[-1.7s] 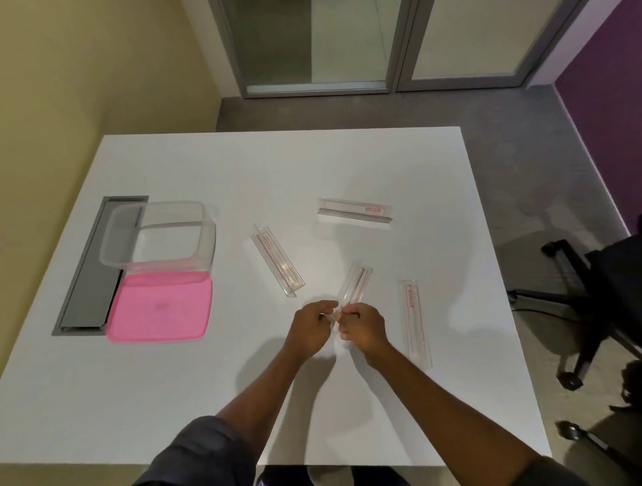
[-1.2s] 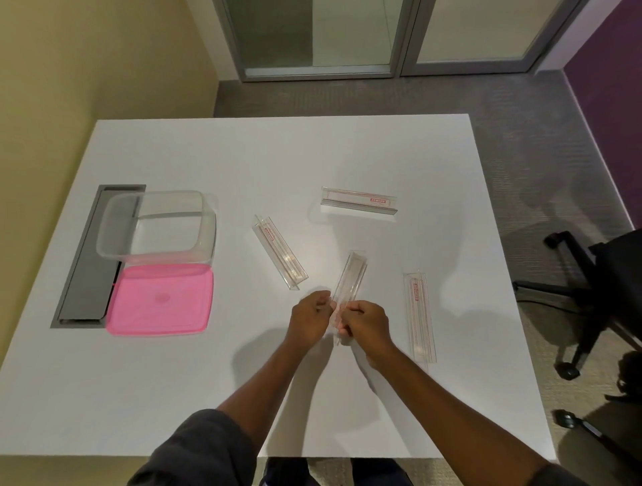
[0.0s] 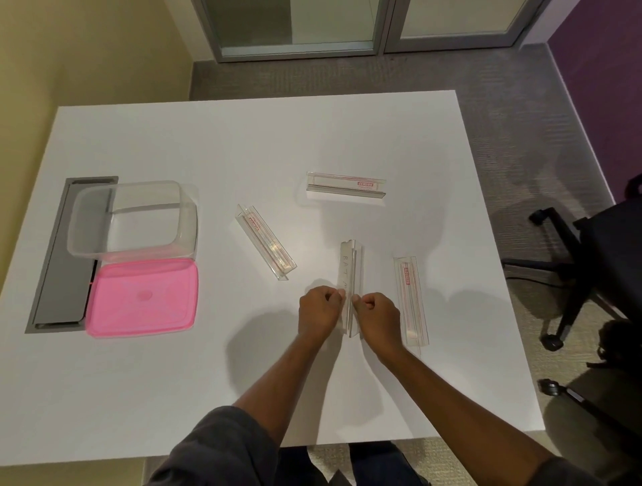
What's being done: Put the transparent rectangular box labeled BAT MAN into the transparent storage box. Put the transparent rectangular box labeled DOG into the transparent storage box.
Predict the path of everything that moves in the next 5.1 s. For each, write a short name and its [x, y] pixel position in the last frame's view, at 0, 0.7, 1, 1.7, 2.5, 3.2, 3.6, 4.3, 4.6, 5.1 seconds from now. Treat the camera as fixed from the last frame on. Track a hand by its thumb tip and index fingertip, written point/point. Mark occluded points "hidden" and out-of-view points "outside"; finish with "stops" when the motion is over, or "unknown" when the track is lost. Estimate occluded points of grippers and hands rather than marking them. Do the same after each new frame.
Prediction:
transparent box labeled BAT MAN: [349, 288] [345, 286] [342, 292] [337, 298] [191, 252] [115, 213] [134, 218] stops
left hand: [340, 290]/[342, 304] [315, 271]/[334, 250] [305, 281]/[318, 272] [297, 297]/[307, 283] [131, 258]/[154, 236] [77, 221]/[90, 213] [97, 222]/[109, 213] [111, 218]/[120, 207] [116, 194]/[123, 185] [228, 256]/[237, 240]
right hand: [356, 294]/[361, 304] [354, 318]/[359, 292] [369, 309]/[364, 290] [370, 313]/[362, 287] [229, 258]/[216, 228] [167, 204]/[153, 199] [176, 217]/[166, 208] [162, 210]/[155, 206] [141, 209]/[143, 192] [250, 257]/[259, 244]

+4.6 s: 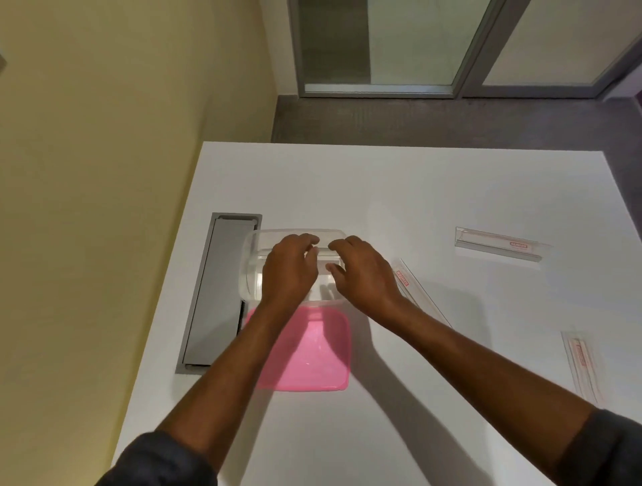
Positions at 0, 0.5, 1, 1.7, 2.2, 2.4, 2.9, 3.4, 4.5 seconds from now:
transparent box labeled DOG: [420, 296] [414, 294] [412, 295] [429, 279] [432, 291] [438, 303] [435, 310] [436, 311] [367, 283]
left hand: [312, 248]/[315, 238] [412, 321]/[415, 303] [420, 325]/[425, 303] [443, 325]/[452, 294] [443, 317]/[451, 297] [418, 301]/[430, 282] [398, 314]/[406, 297] [400, 319]/[409, 303] [323, 295]/[335, 265]
right hand: [332, 264]/[333, 246] [428, 322]/[435, 308] [444, 324]/[443, 329] [449, 331]/[464, 305] [467, 327]/[470, 308] [481, 327]/[475, 309] [493, 328]/[481, 313] [486, 336]/[479, 316] [429, 294]/[411, 269]

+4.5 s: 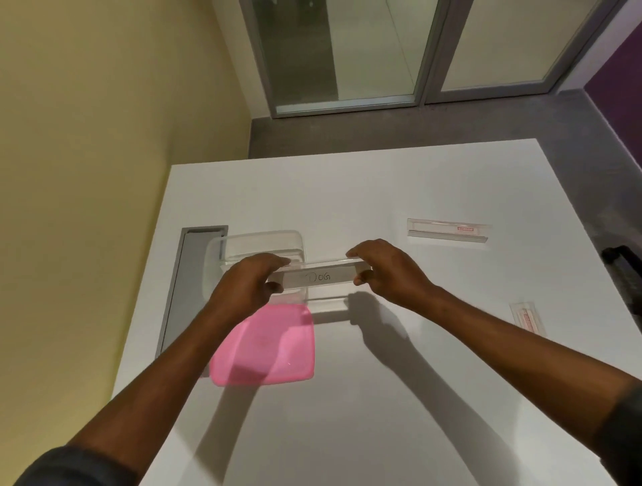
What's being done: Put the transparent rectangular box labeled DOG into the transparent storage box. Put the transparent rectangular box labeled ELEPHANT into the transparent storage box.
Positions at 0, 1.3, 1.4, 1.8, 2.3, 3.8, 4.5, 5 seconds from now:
transparent box labeled DOG: [317, 274] [257, 289] stops
transparent box labeled ELEPHANT: [530, 324] [530, 324] [530, 324] [530, 324] [530, 324] [544, 352] [558, 352] [558, 351]
left hand: [273, 287]/[282, 259] [223, 288]/[240, 275] [224, 288]/[241, 275] [234, 284]/[243, 263] [318, 278]/[323, 273] [531, 361]/[531, 367] [571, 358]/[550, 361] [588, 359]/[553, 358]
right hand: [369, 276]/[351, 255] [295, 275]/[286, 272] [293, 276]/[285, 273] [287, 271]/[279, 264] [345, 267]/[344, 263] [554, 354]/[552, 352] [576, 356]/[574, 350] [581, 360]/[571, 357]

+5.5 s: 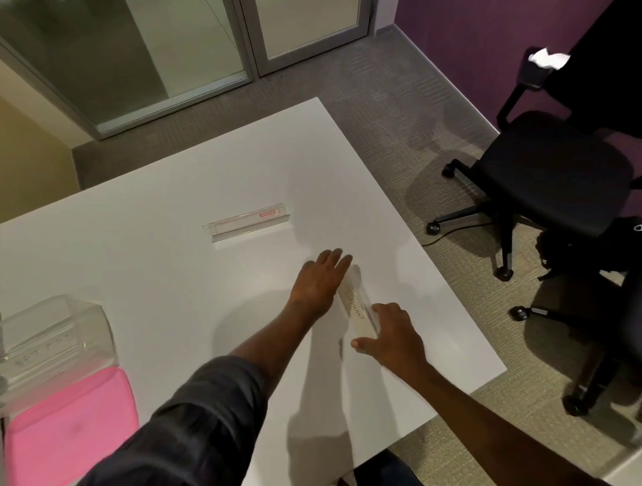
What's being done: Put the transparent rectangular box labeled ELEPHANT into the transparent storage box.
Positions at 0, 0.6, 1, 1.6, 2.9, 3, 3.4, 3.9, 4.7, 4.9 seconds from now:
transparent box labeled ELEPHANT: [357, 306] [344, 306] [333, 309] [301, 315] outside outside outside [25, 380] [37, 374] [37, 374]
left hand: [331, 291]/[345, 256] [314, 295]/[327, 274] [298, 311]/[304, 288] [266, 323]/[267, 303] outside outside outside [3, 404]/[14, 374] outside/[2, 344] [15, 330]/[28, 320]
right hand: [351, 343]/[374, 313] [364, 341]/[366, 305] [360, 332]/[357, 303] [336, 329]/[327, 304] [59, 360]/[40, 331] [49, 360]/[29, 334] [63, 353]/[47, 337] [75, 345]/[71, 345] [33, 348]/[28, 338] [68, 321]/[62, 315]

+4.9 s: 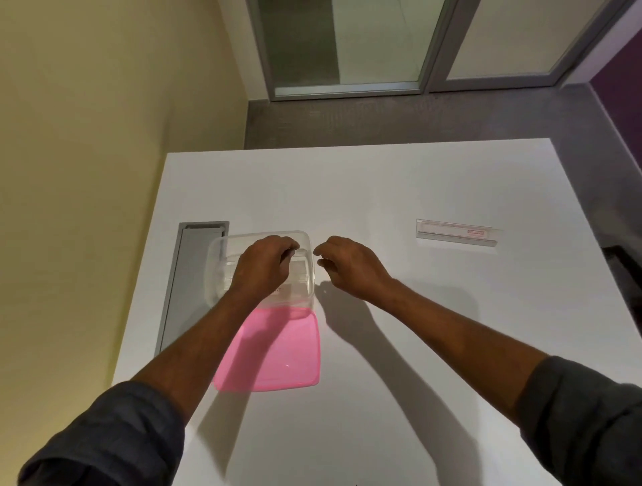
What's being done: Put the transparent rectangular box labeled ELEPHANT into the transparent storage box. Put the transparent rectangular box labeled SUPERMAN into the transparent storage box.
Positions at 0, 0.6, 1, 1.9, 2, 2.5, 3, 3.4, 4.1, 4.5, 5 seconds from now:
transparent box labeled SUPERMAN: [456, 233] [456, 233] [456, 233] [460, 232] [460, 230] [456, 223] [456, 228] [451, 229] [443, 245] [414, 248] [330, 252]
left hand: [292, 250]/[297, 245] [401, 243]/[405, 238] [423, 233]/[418, 228] [429, 225]/[426, 227] [428, 224]/[426, 225] [425, 213]/[423, 217] [432, 212]/[420, 207] [416, 232]/[423, 217] [402, 245]/[410, 226] [366, 253]/[375, 228] [283, 263]/[287, 231]
right hand: [331, 261]/[325, 252] [484, 253]/[481, 252] [507, 246]/[509, 246] [507, 234]/[504, 237] [506, 231]/[505, 234] [500, 216]/[501, 224] [495, 210]/[498, 215] [490, 246]/[484, 223] [484, 257]/[478, 233] [454, 258]/[449, 233] [371, 259]/[364, 230]

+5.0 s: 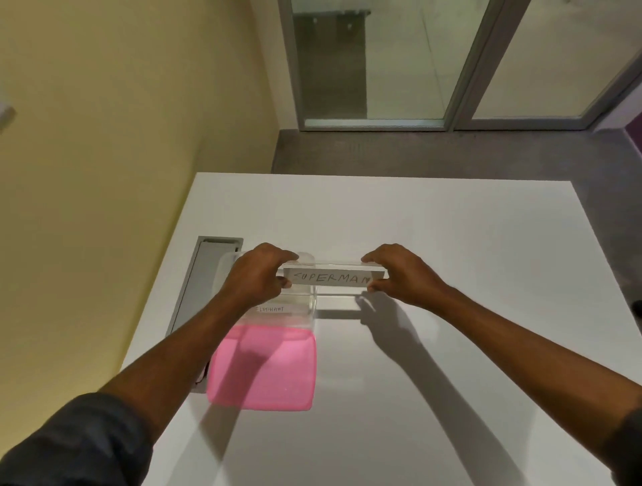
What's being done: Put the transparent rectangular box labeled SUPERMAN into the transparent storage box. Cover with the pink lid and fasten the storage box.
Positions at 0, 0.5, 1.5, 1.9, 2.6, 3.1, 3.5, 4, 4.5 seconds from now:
transparent box labeled SUPERMAN: [331, 276] [267, 272] [264, 282] [262, 283] [262, 283] [262, 283] [262, 283] [262, 283] hidden
pink lid: [263, 367] [263, 367] [263, 367] [263, 367] [266, 367] [266, 371] [263, 362] [257, 315] [261, 286]
left hand: [285, 282]/[291, 252] [230, 284]/[233, 257] [232, 280]/[237, 275] [209, 269]/[208, 259] [205, 365]/[211, 364] [199, 375]/[205, 366] [183, 369]/[189, 363] [173, 325]/[173, 309] [196, 297]/[192, 282]
right hand: [370, 286]/[366, 258] [305, 280]/[302, 255] [300, 284]/[303, 273] [296, 270]/[299, 255] [308, 365]/[317, 360] [327, 366]/[306, 347] [324, 363]/[315, 345] [316, 327]/[313, 317] [311, 287]/[310, 281]

